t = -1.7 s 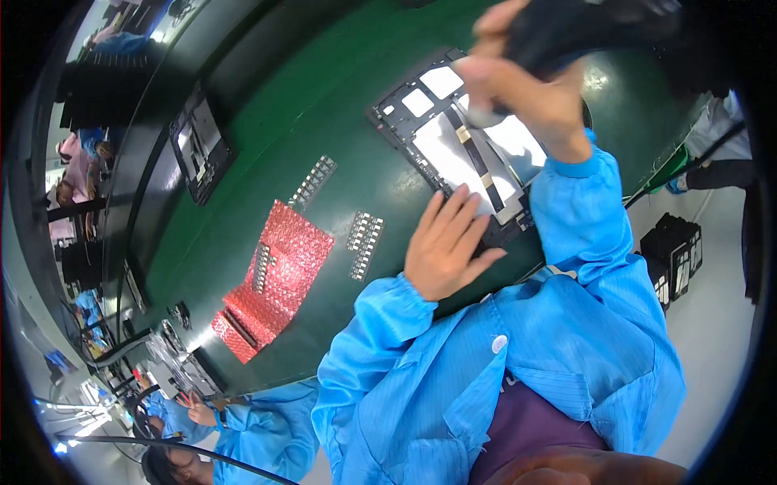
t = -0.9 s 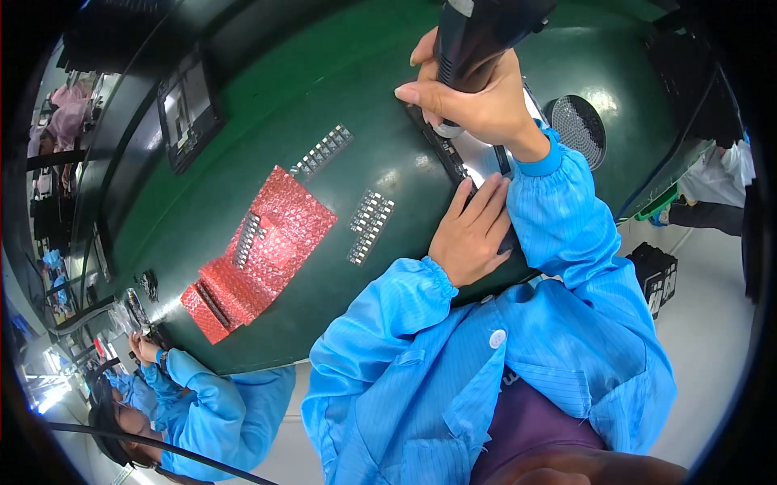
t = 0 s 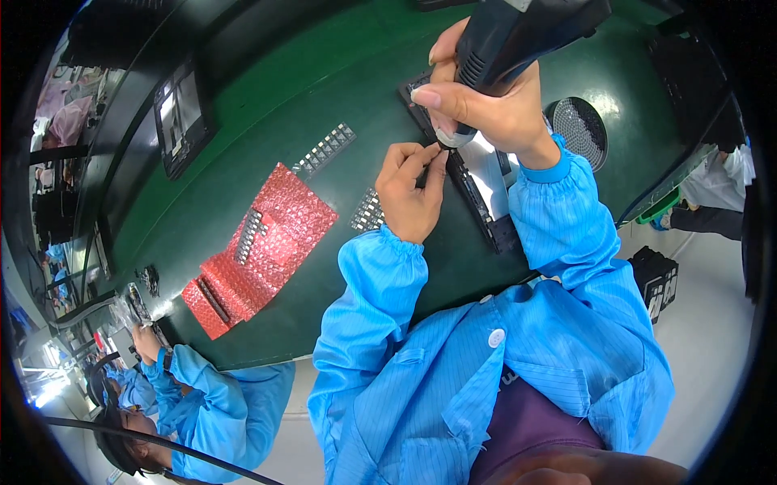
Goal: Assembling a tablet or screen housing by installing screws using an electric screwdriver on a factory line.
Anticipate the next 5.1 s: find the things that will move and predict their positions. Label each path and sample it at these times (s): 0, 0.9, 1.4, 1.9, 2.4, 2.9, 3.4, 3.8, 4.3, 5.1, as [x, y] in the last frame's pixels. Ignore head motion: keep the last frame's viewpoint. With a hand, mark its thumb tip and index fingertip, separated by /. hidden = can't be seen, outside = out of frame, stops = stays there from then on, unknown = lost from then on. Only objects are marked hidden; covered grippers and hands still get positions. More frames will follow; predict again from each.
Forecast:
black electric screwdriver: [504, 48] [505, 51] [506, 51] [487, 46] [490, 47] [625, 157] [622, 253] [564, 224] [533, 182] [640, 150]
black tablet housing with silver panels: [478, 164] [478, 164] [478, 164] [478, 164] [478, 164] [468, 166] [425, 173] [201, 104] [198, 81] [198, 81]
black tablet housing with silver panels: [182, 119] [182, 119] [182, 119] [182, 119] [182, 119] [182, 119] [182, 119] [182, 119] [139, 146] [205, 142]
left hand: [442, 155]/[435, 148] [444, 157]/[428, 154] [443, 156]/[432, 150] [509, 247]/[500, 220] [514, 260]/[511, 228] [457, 270]/[449, 232] [409, 205]/[375, 174] [195, 122]/[187, 118] [145, 179]/[139, 189] [193, 233]/[191, 219]
right hand: [420, 98]/[433, 54] [416, 100]/[429, 56] [416, 102]/[428, 59] [412, 94]/[421, 63] [408, 112]/[417, 79] [597, 205]/[586, 168] [592, 306]/[563, 286] [519, 304]/[484, 285] [476, 240]/[442, 185] [565, 153]/[585, 90]

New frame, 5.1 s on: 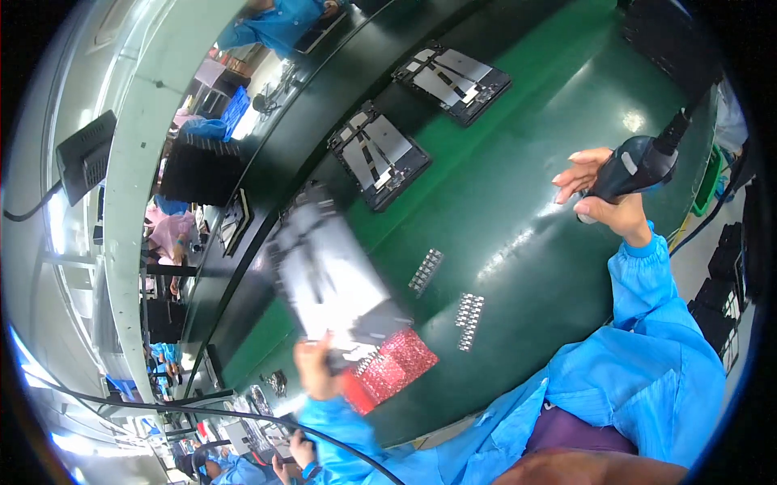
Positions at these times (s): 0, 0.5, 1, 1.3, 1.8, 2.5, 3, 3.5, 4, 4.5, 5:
black electric screwdriver: [629, 172] [667, 149] [639, 154] [640, 171] [726, 193] [635, 103] [633, 103] [630, 105] [650, 114] [648, 120] [642, 147]
black tablet housing with silver panels: [334, 279] [542, 261] [542, 261] [542, 261] [542, 261] [533, 258] [545, 231] stops
black tablet housing with silver panels: [379, 155] [379, 155] [369, 156] [428, 105] [625, 84] [659, 109] stops
strip of small circuit boards: [469, 320] [469, 320] [469, 320] [469, 320] [469, 320] [469, 320] [469, 320] [469, 320] [472, 314] [474, 307] [482, 304]
left hand: [329, 343]/[324, 333] [465, 295]/[457, 291] [361, 181]/[357, 193] [396, 127]/[400, 133] [651, 102]/[643, 107] [564, 336]/[564, 310] [588, 301]/[586, 286] [590, 299]/[588, 284] [482, 295]/[474, 288] [475, 320]/[455, 313] [470, 309]/[460, 305]
right hand: [579, 212]/[572, 155] [625, 185]/[617, 130] [623, 215]/[600, 166] [645, 247]/[616, 203] [695, 269]/[692, 203] [605, 121]/[608, 102] [599, 121]/[604, 102] [595, 126]/[600, 110] [623, 119]/[620, 96] [623, 123]/[617, 99] [606, 168]/[605, 133]

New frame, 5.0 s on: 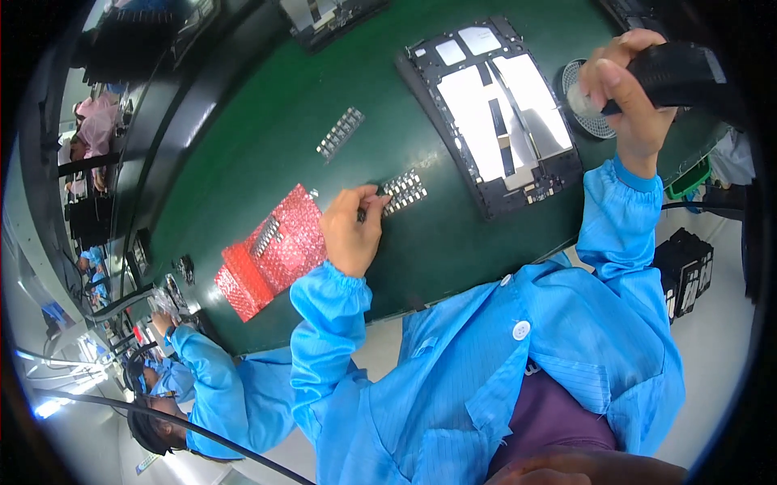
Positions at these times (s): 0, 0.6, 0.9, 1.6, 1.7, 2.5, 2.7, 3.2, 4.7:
black electric screwdriver: [665, 78] outside [467, 19] [453, 28] [453, 28] [644, 39] [649, 56] [652, 56] [481, 52]
black tablet housing with silver panels: [494, 118] [494, 118] [494, 118] [494, 118] [494, 118] [494, 118] [482, 121] [491, 128] [494, 157]
left hand: [381, 198]/[370, 190] [442, 108]/[437, 105] [438, 106]/[434, 98] [439, 107]/[431, 100] [437, 107]/[429, 101] [428, 115]/[377, 59] [427, 118]/[390, 59] [421, 112]/[393, 70] [438, 97]/[432, 80]
right hand: [606, 72]/[618, 34] [446, 75]/[470, 27] [401, 56]/[412, 22] [394, 62]/[406, 32] [392, 64]/[403, 34] [587, 35]/[603, 0] [593, 42]/[613, 34] [602, 61]/[624, 46] [417, 96]/[425, 51]

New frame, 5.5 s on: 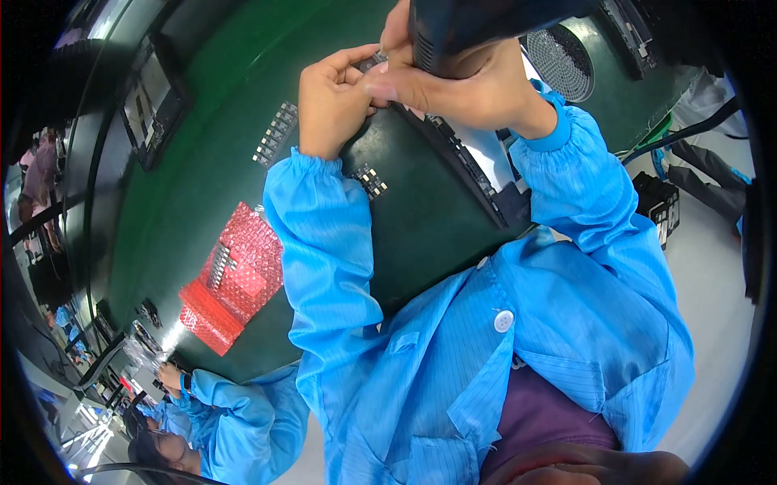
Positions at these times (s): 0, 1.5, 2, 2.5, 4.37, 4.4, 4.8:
black electric screwdriver: [467, 27] [554, 17] [554, 19] [644, 33] [605, 13] [603, 15] [645, 34]
black tablet housing with silver panels: [467, 143] outside stops
black tablet housing with silver panels: [152, 99] [152, 99] [132, 126] [347, 88] [443, 103] stops
left hand: [386, 69]/[379, 51] [168, 101]/[166, 100] [136, 162]/[140, 171] [292, 211]/[269, 180] [487, 198]/[492, 181] [487, 197]/[490, 180] [382, 202]/[374, 190]
right hand: [380, 87]/[379, 62] [479, 40]/outside [475, 41]/outside [619, 13]/[638, 9] outside outside [610, 2]/outside

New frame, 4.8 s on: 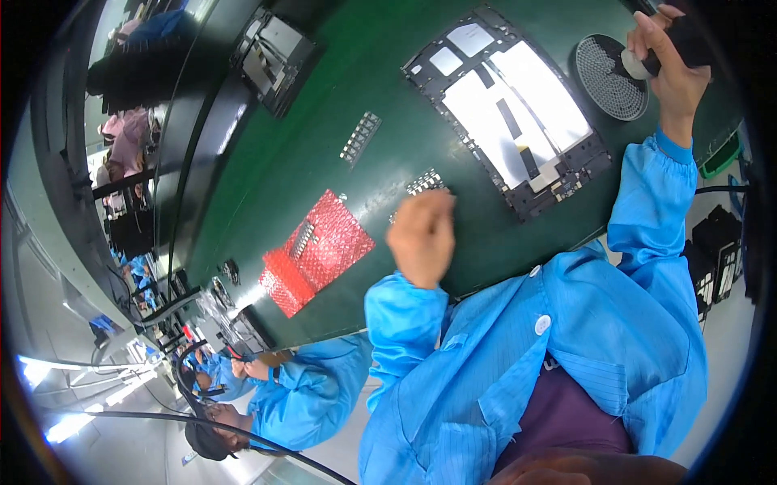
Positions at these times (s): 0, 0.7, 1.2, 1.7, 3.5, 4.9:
black electric screwdriver: [686, 46] [689, 51] [610, 29] [466, 49] hidden [586, 4]
black tablet housing with silver panels: [507, 115] [507, 115] [507, 115] [507, 115] [507, 115] [537, 139]
left hand: [452, 203]/[445, 191] [417, 193]/[411, 179] [447, 130]/[444, 122] [458, 112]/[454, 109] [460, 116]/[446, 115] [476, 97]/[456, 69]

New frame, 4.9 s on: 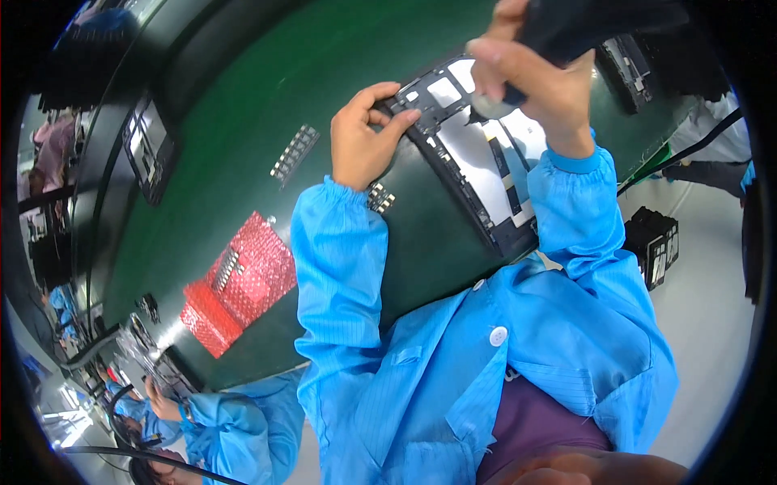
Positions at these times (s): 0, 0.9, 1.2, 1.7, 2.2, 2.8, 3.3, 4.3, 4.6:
black electric screwdriver: [565, 34] [534, 42] [516, 47] [500, 53] [533, 107] [646, 67] [587, 67] [551, 146] [545, 152]
black tablet housing with silver panels: [480, 158] [469, 179] [469, 179] [469, 179] [469, 179] [480, 143] outside outside outside
left hand: [414, 118]/[396, 89] [444, 145]/[436, 130] [405, 123]/[394, 107] [417, 126]/[398, 106] [418, 125]/[399, 106] [520, 255]/[529, 226] [289, 63]/[274, 46] [598, 52]/[590, 28] outside
right hand: [480, 52]/[509, 9] [449, 114]/[484, 69] [413, 102]/[424, 57] [407, 114]/[414, 68] [405, 149]/[423, 120] [595, 36]/[603, 25] [506, 67]/[526, 42] [593, 254]/[548, 231] [603, 224]/[538, 213]

